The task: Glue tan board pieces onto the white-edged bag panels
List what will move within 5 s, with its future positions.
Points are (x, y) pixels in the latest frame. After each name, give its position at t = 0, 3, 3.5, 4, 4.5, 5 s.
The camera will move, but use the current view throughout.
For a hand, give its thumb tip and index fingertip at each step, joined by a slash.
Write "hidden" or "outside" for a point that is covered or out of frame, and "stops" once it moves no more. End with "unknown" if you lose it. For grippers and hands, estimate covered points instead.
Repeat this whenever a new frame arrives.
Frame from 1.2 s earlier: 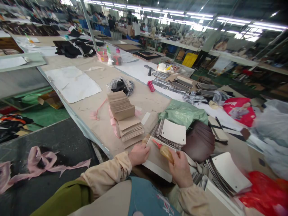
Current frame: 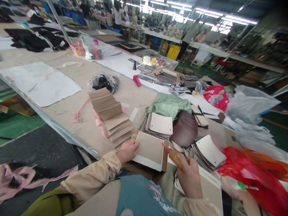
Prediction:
narrow white strip: hidden hidden hidden hidden (177, 156) (153, 160)

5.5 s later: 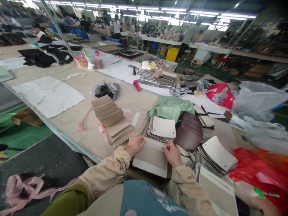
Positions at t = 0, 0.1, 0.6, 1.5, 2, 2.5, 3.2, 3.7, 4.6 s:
white-edged bag panel with tan board: (151, 158) (151, 158) (151, 158) (151, 158) (151, 158) (151, 158) (151, 158) (153, 156) (162, 172)
narrow white strip: (155, 145) (155, 145) (155, 144) (154, 143) (154, 143) (154, 143) (154, 143) (154, 145) (167, 155)
left hand: (145, 141)/(144, 142) (146, 141)/(144, 141) (145, 141)/(145, 134) (147, 157)/(147, 146) (147, 157)/(147, 145) (146, 157)/(148, 146) (146, 156)/(148, 146) (146, 156)/(147, 146) (152, 152)/(151, 157)
right hand: (164, 147)/(165, 141) (165, 146)/(166, 140) (166, 147)/(168, 140) (151, 155)/(153, 145) (151, 156)/(154, 145) (154, 156)/(160, 146) (148, 156)/(153, 145) (163, 154)/(170, 145) (181, 172)/(180, 163)

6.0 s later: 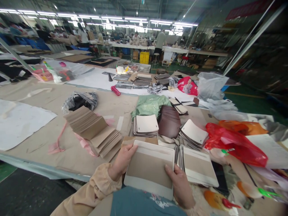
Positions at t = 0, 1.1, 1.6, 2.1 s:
white-edged bag panel with tan board: (150, 169) (206, 163) (199, 166) (197, 166)
narrow white strip: (153, 153) (206, 153) (199, 156) (198, 156)
left hand: (139, 146)/(141, 150) (140, 155)/(139, 154) (138, 157)/(138, 157) (139, 158)/(138, 157)
right hand: (167, 166)/(164, 160) (218, 166)/(218, 165) (213, 172)/(215, 173) (211, 169)/(213, 165)

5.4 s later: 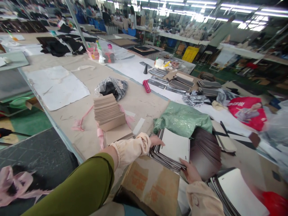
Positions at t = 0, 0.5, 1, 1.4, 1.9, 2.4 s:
stack of white bag panels: (174, 149) (176, 149) (176, 148) (176, 148) (179, 150) (193, 145)
left hand: (167, 147)/(162, 143) (170, 153)/(160, 143) (169, 152)/(161, 142) (168, 145)/(165, 145) (176, 146)/(172, 146) (178, 140)/(178, 140)

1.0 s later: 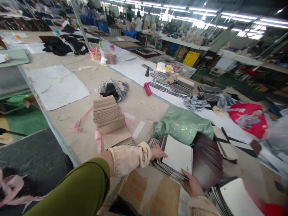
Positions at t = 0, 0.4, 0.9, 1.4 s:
stack of white bag panels: (177, 155) (177, 155) (180, 158) (195, 154)
left hand: (170, 159)/(161, 148) (168, 151)/(166, 151) (177, 154)/(172, 153) (179, 147)/(180, 147)

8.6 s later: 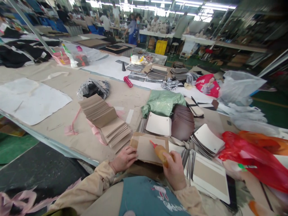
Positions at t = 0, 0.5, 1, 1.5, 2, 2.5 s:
amber glue bottle with red nozzle: (161, 154) (175, 160) (154, 149) (158, 155) (158, 166) (184, 163)
right hand: (167, 161)/(163, 154) (177, 164)/(179, 158) (156, 152)/(160, 147) (159, 159)/(162, 152) (160, 170)/(162, 162) (185, 166)/(189, 161)

